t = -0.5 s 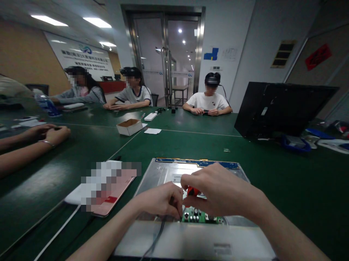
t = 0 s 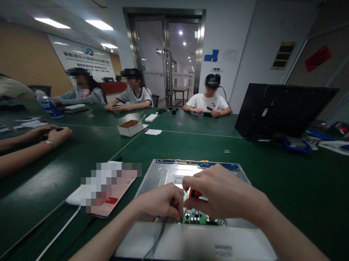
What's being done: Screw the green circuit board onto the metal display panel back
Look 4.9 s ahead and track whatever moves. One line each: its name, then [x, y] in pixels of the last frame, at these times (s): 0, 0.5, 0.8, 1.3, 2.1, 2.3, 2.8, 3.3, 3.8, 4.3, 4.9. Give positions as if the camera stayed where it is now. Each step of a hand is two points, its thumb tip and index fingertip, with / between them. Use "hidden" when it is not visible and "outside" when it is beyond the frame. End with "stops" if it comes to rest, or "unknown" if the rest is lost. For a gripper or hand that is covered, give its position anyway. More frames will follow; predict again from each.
left hand: [179, 222]/[178, 223] [179, 222]/[179, 222] [179, 222]/[182, 220] [179, 222]/[182, 220] [180, 222]/[183, 220] [179, 222]/[181, 221] [179, 221]/[182, 221] [179, 220]/[183, 220] stops
right hand: [192, 203]/[192, 200] [192, 206]/[192, 203] [193, 205]/[191, 202] [193, 207]/[191, 203] [194, 211]/[190, 203] [192, 203]/[189, 198] [192, 204]/[189, 199] [193, 206]/[190, 200] [194, 210]/[191, 201] [194, 208]/[191, 202] [193, 206]/[191, 202]

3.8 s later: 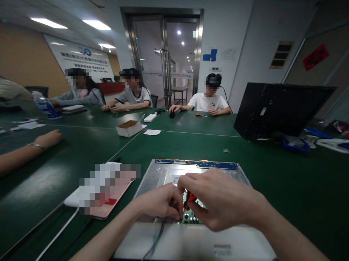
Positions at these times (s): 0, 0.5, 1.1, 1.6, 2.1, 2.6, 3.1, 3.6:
right hand: [192, 210]/[189, 201] [192, 208]/[189, 202] [191, 206]/[189, 202] [186, 208]/[190, 202] [185, 211]/[186, 200] [186, 207]/[186, 196] [186, 213]/[184, 194] [185, 213]/[186, 196]

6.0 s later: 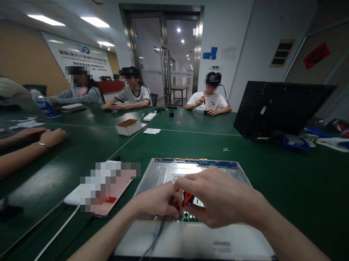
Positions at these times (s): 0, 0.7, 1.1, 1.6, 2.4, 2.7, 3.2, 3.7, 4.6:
right hand: [187, 210]/[184, 200] [185, 203]/[186, 198] [184, 210]/[186, 196] [188, 205]/[189, 199] [189, 206]/[189, 197] [189, 207]/[189, 196] [185, 209]/[188, 198] [185, 203]/[188, 198] [187, 201]/[189, 194]

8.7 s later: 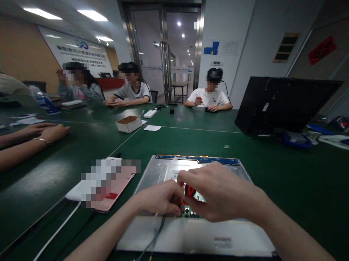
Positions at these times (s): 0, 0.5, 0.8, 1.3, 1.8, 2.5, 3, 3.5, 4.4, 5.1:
right hand: [191, 201]/[189, 195] [186, 201]/[189, 197] [186, 203]/[186, 195] [188, 199]/[186, 192] [186, 197]/[189, 191] [186, 197]/[188, 192] [186, 197]/[187, 195] [183, 198]/[187, 191] [185, 194]/[185, 191] [186, 196]/[185, 192]

